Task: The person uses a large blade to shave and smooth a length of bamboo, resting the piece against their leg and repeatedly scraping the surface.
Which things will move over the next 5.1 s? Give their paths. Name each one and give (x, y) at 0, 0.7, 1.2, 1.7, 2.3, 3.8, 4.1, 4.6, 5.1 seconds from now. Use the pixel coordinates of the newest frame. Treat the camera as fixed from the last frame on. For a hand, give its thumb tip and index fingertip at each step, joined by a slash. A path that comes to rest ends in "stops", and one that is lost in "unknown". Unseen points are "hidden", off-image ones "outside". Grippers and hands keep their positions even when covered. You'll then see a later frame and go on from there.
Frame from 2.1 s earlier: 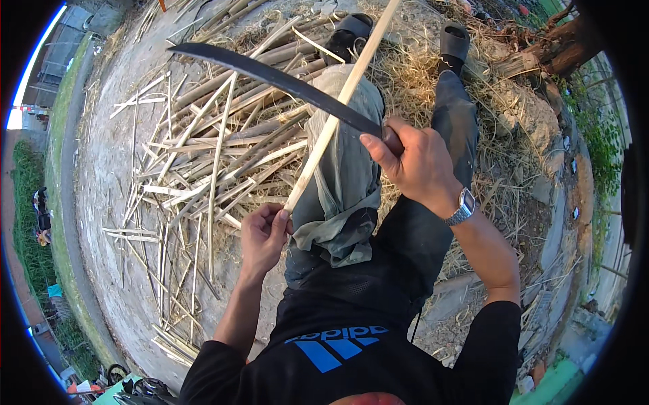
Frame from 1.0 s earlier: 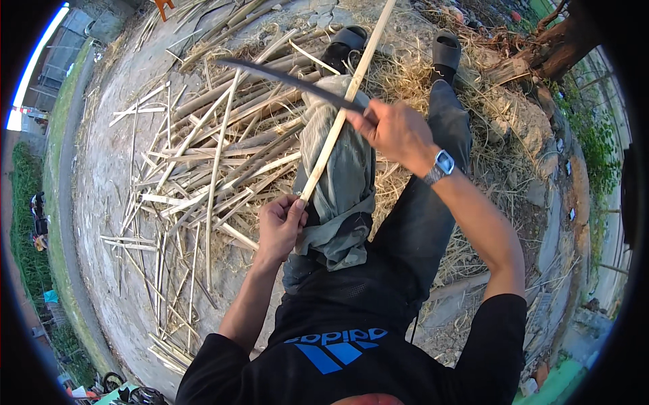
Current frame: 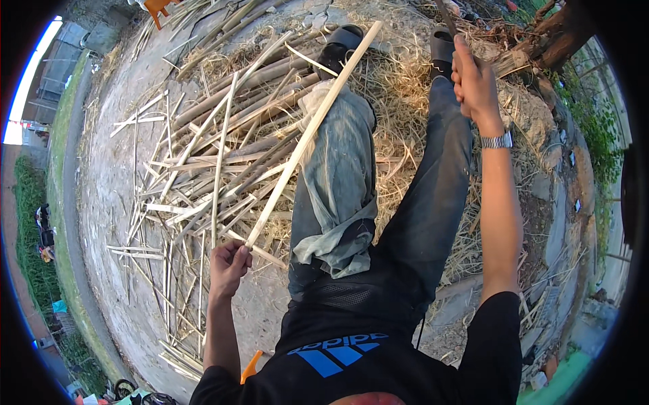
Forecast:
machete with wooden handle: (446, 16) (430, 72) (449, 113) (466, 120) (456, 144) (440, 97) (325, 137) (326, 125) (390, 95)
long thin bamboo strip: (306, 137) (193, 192) (326, 172) (373, 171) (394, 171) (363, 127) (344, 130) (337, 141) (339, 128)
left hand: (245, 242)/(248, 248) (197, 192)/(192, 167) (298, 185)/(298, 183) (280, 189)/(270, 188) (301, 183)/(298, 180) (256, 202)/(255, 204) (262, 205)/(260, 210) (274, 209)/(274, 212) (277, 196)/(277, 201)
right hand: (457, 40)/(453, 71) (389, 160)/(400, 123) (442, 183)/(458, 188) (456, 173)/(469, 172) (460, 197)/(451, 217) (450, 143)/(444, 164) (371, 165)/(385, 185) (368, 163)/(386, 180) (406, 128)/(413, 155)

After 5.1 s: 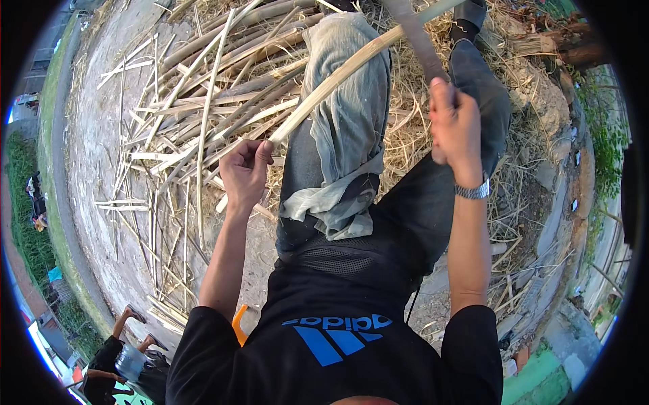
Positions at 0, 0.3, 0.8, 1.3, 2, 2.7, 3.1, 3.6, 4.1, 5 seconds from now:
machete with wooden handle: (417, 38) (316, 80) (449, 55) (454, 36) (556, 75) (571, 69) hidden (581, 70) (434, 13) (376, 55)
long thin bamboo strip: (350, 67) (351, 64) (123, 66) (198, 130) outside outside (516, 25) (400, 5) (265, 123) (329, 88)
green camouflage cloth: (343, 127) (343, 127) (343, 127) (343, 127) (293, 136) (290, 110) (239, 89) (322, 116) stops
left hand: (269, 139)/(269, 145) (271, 138)/(271, 147) (184, 77)/(178, 54) (248, 144)/(257, 143) (194, 196)/(191, 185) (370, 163)/(371, 159) (232, 153)/(244, 128) (302, 174)/(286, 143) (220, 135)/(220, 118) (272, 135)/(265, 133)
right hand: (432, 79)/(433, 110) (372, 120)/(390, 140) (379, 148)/(405, 118) (420, 119)/(439, 117) (485, 122)/(501, 127) (496, 126)/(510, 129) (543, 134)/(552, 147) (499, 127)/(511, 136) (426, 80)/(441, 78) (412, 97)/(419, 126)

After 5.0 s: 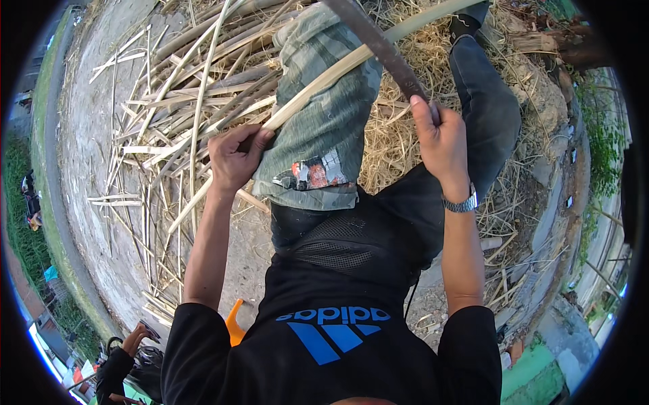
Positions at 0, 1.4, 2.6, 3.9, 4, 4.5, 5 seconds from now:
machete with wooden handle: (380, 46) (434, 43) (503, 42) (436, 43) (481, 38) (345, 37) (364, 29)
long thin bamboo strip: (330, 78) (337, 67) (360, 88) (366, 74) (374, 76) (388, 80) (338, 46)
left hand: (269, 126)/(262, 124) (283, 117)/(277, 118) (228, 131)/(220, 149) (245, 123)/(227, 152) (251, 117)/(229, 148) (282, 106)/(257, 135) (247, 96)/(248, 120)
right hand: (417, 90)/(422, 119) (392, 95)/(398, 116) (502, 77)/(483, 104) (439, 87)/(433, 117) (453, 79)/(443, 111) (381, 100)/(386, 131) (369, 99)/(378, 135)

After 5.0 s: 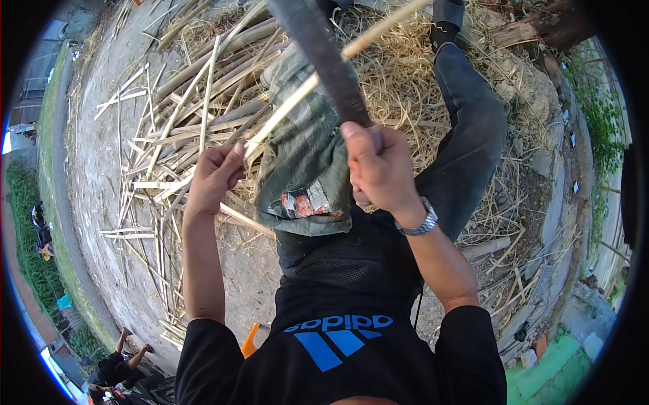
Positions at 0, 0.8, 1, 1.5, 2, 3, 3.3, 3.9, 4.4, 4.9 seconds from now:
machete with wooden handle: (330, 66) (456, 13) (466, 34) (367, 40) (266, 151) (299, 69) (290, 77) (301, 51) (312, 29) (300, 56)
long thin bamboo strip: (314, 81) (124, 80) (243, 91) (313, 92) (313, 93) (310, 89) (313, 88) (313, 72) (325, 58) (327, 69)
left hand: (240, 137)/(244, 158) (198, 64)/(232, 23) (184, 124)/(203, 122) (244, 158)/(240, 154) (275, 165)/(276, 162) (281, 162)/(283, 164) (296, 134)/(296, 137) (299, 112)/(301, 116) (303, 116)/(300, 118) (296, 143)/(295, 144)
right hand: (342, 130)/(356, 160) (362, 105)/(370, 91) (448, 110)/(454, 110) (403, 120)/(415, 111) (318, 186)/(345, 174) (342, 130)/(370, 126) (344, 115)/(371, 109) (348, 93)/(373, 90) (357, 57)/(388, 60) (352, 80)/(385, 83)

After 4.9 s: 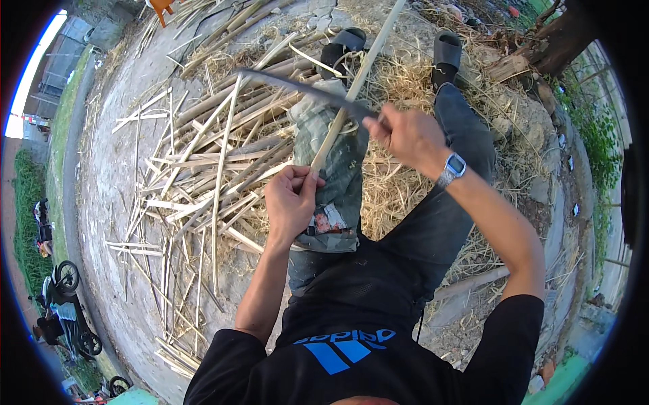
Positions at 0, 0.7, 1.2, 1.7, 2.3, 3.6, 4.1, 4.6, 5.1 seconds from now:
machete with wooden handle: (322, 96) (322, 86) (317, 115) (441, 52) (418, 142) stops
long thin bamboo strip: (345, 109) (330, 151) (340, 151) (315, 156) (320, 52) hidden (372, 17) (371, 1) outside
left hand: (315, 172)/(314, 174) (267, 222)/(260, 223) (289, 226)/(281, 238) (239, 246)/(236, 254) (149, 118)/(140, 120) (116, 61)/(113, 86) (135, 73)/(121, 84) (103, 96)/(95, 98) (104, 93)/(104, 106)
right hand: (366, 120)/(393, 123) (375, 140)/(396, 152) (362, 154)/(384, 151) (445, 82)/(455, 100) (510, 69)/(517, 69) (570, 83)/(567, 100) (579, 112)/(587, 117) (585, 110)/(594, 107) (586, 106)/(587, 117)

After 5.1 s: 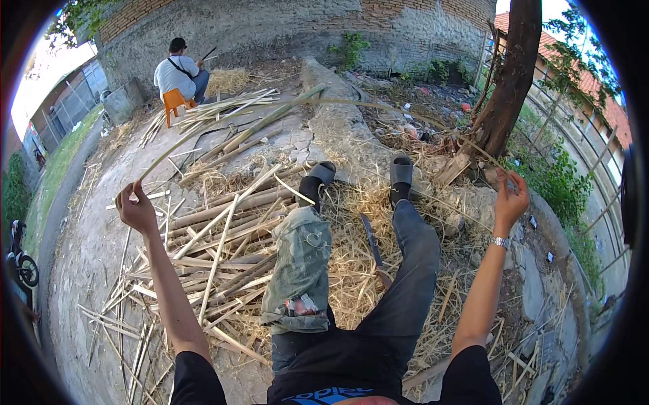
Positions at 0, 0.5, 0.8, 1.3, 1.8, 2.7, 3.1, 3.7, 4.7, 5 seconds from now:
machete with wooden handle: (375, 250) (375, 250) (375, 250) (375, 250) (375, 250) (378, 254) (382, 228) (433, 227) (331, 229) (309, 228)
long thin bamboo strip: (324, 100) (327, 161) (321, 126) (310, 110) (308, 173) (345, 218) (343, 228) (340, 234) (323, 247) (328, 240)
left hand: (138, 176)/(135, 186) (149, 187)/(146, 189) (152, 196)/(149, 202) (160, 202)/(155, 210) (154, 209)/(143, 216) (269, 307)/(270, 310) (267, 305)/(266, 310) (258, 302)/(249, 304) (278, 282)/(269, 283) (279, 279)/(271, 283)
right hand: (495, 167)/(502, 174) (502, 184)/(511, 185) (492, 191)/(499, 191) (483, 202)/(488, 202) (473, 211)/(476, 211) (378, 278)/(387, 274) (381, 241)/(385, 258) (419, 249)/(424, 248) (340, 258)/(345, 265) (327, 261)/(336, 269)

